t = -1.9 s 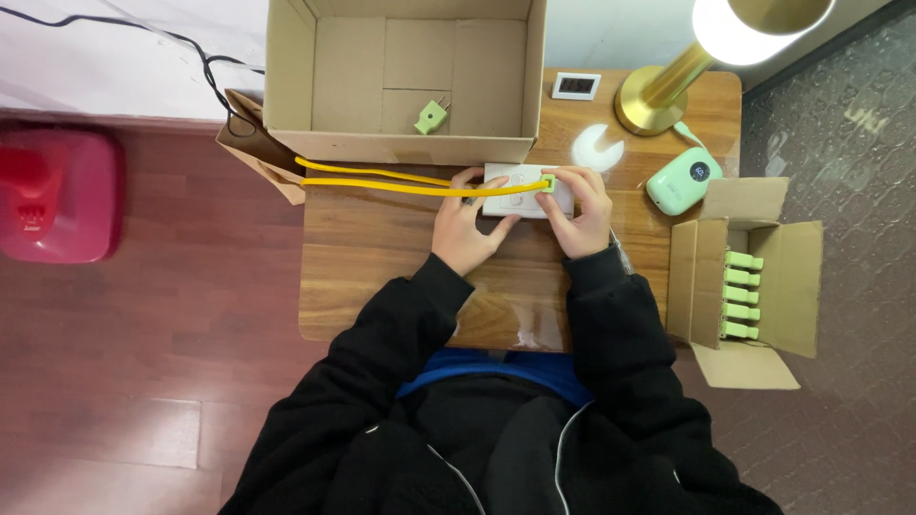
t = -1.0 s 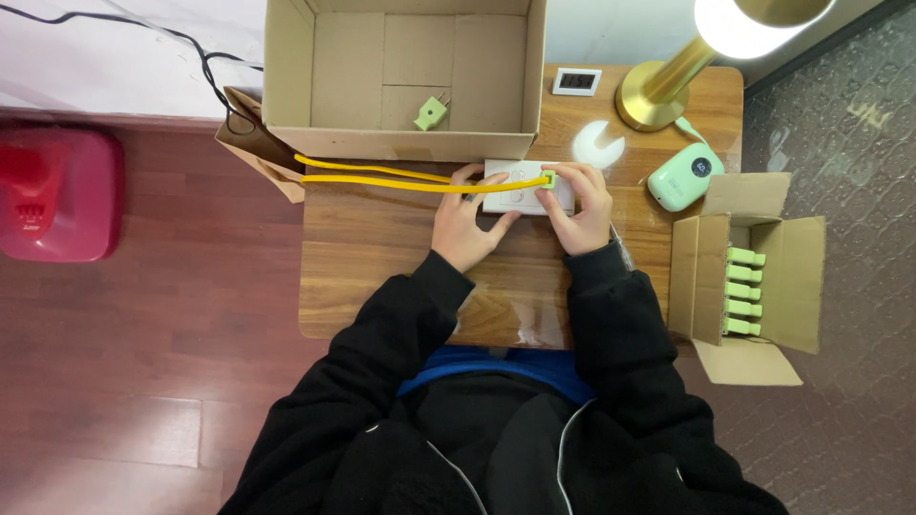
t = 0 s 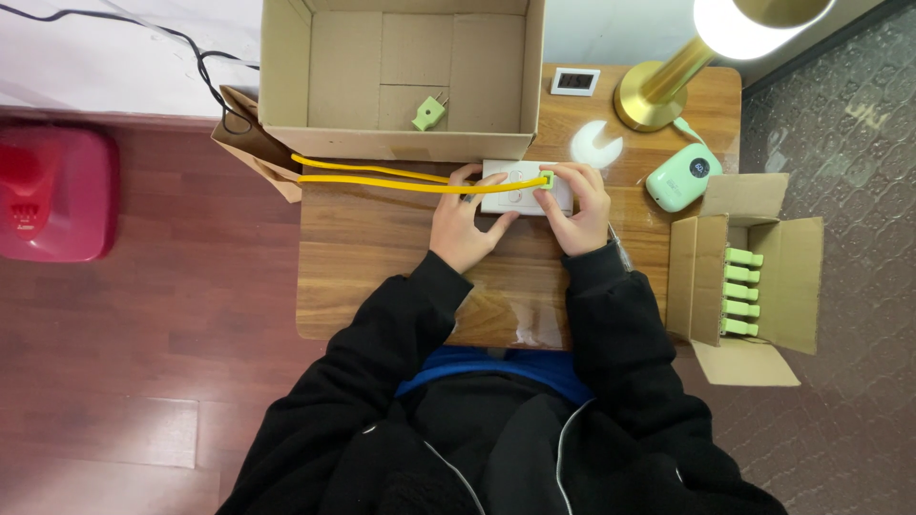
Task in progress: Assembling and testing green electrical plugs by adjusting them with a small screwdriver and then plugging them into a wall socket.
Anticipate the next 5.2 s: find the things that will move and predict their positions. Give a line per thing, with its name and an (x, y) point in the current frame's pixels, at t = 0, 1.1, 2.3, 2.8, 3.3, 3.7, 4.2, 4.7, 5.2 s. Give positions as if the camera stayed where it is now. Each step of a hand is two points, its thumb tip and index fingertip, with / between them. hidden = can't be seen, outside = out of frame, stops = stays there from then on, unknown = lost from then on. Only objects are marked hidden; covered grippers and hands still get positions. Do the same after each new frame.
left hand: (515, 214)/(503, 174) (521, 236)/(514, 232) unknown

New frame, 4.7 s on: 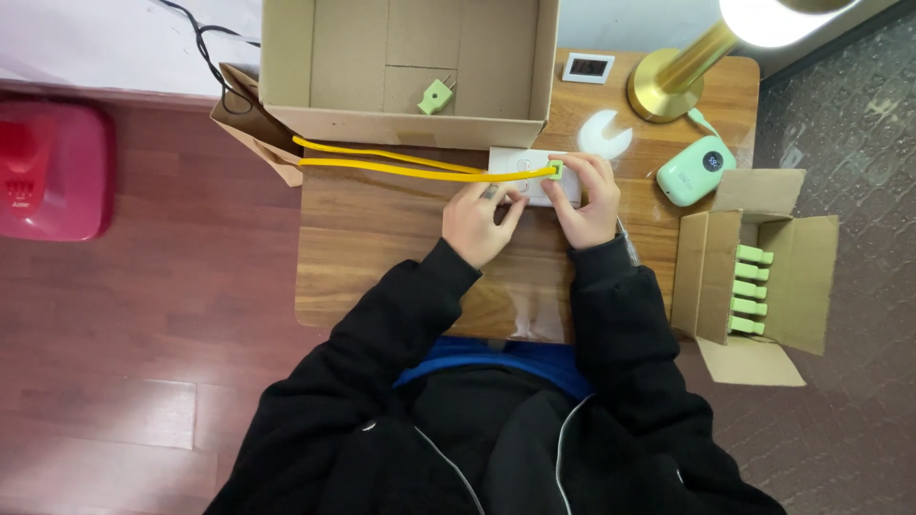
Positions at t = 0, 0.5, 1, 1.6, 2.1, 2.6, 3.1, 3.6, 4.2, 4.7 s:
left hand: (523, 205)/(513, 204) (528, 203)/(509, 160) (530, 202)/(510, 159) (531, 204)/(512, 158) stops

